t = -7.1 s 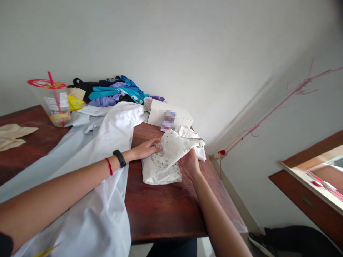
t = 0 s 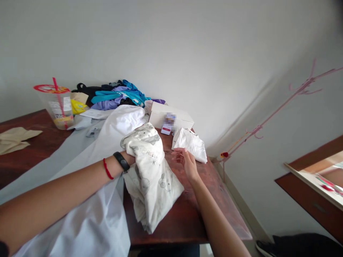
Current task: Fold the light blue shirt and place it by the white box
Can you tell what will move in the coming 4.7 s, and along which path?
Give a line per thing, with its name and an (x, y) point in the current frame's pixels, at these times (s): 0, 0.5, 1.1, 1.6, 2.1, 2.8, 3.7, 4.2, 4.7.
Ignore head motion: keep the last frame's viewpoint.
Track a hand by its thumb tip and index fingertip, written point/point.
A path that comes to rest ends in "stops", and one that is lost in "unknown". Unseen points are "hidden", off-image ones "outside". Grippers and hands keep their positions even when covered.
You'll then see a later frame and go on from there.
white garment with gray cartoon print: hidden (154, 186) (157, 184) (163, 182) (162, 180) (156, 184) (156, 164) (152, 170) (153, 172)
right hand: (183, 148)/(174, 151) (175, 162)/(167, 151) (184, 150)/(173, 147) (193, 146)/(189, 147) unknown

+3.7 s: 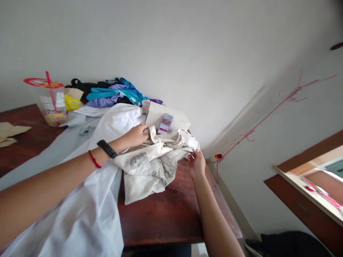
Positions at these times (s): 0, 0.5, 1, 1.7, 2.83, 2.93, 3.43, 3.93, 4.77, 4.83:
white garment with gray cartoon print: (152, 164) (147, 171) (148, 172) (150, 168) (152, 190) (152, 190) (155, 191) (153, 181) (163, 194) (165, 202)
left hand: (152, 134)/(154, 131) (157, 141)/(159, 136) (155, 155)/(159, 156) (154, 144)/(152, 146) (148, 154)/(146, 153) (146, 158)/(146, 158) (148, 168)/(150, 165) (145, 136)/(140, 138) (172, 183)/(163, 185) (170, 191)/(164, 194)
right hand: (195, 148)/(196, 152) (165, 160)/(164, 151) (167, 159)/(169, 156) (171, 158)/(174, 159) (178, 152)/(176, 157) (176, 153)/(176, 161) (176, 156)/(183, 161) (188, 150)/(194, 153) (178, 157)/(174, 150) (176, 164)/(170, 151)

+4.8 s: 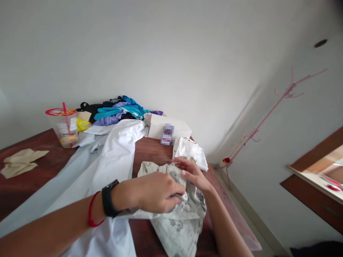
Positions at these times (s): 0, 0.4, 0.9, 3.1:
white garment with gray cartoon print: (174, 213) (177, 215) (180, 225) (169, 199)
left hand: (177, 200)/(172, 204) (177, 218)/(174, 219) (177, 213)/(173, 217) (151, 143)/(161, 139)
right hand: (181, 174)/(174, 161) (182, 209)/(165, 178) (182, 201)/(172, 192) (195, 156)/(195, 147)

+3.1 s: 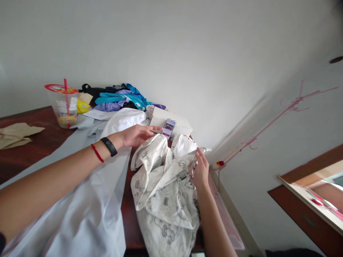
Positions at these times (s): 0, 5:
white garment with gray cartoon print: (163, 191) (132, 139)
left hand: (152, 134)/(163, 132) (134, 150)/(124, 130)
right hand: (194, 154)/(195, 145) (159, 177)/(155, 175)

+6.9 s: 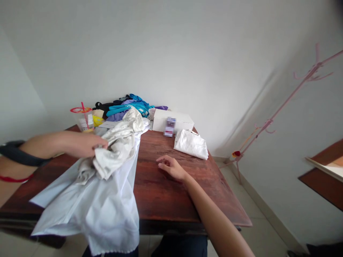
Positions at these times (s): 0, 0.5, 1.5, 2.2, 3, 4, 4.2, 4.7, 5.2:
white garment with gray cartoon print: (125, 137) (118, 140) stops
right hand: (158, 165)/(157, 162) (160, 164)/(158, 164) (167, 160)/(162, 160) stops

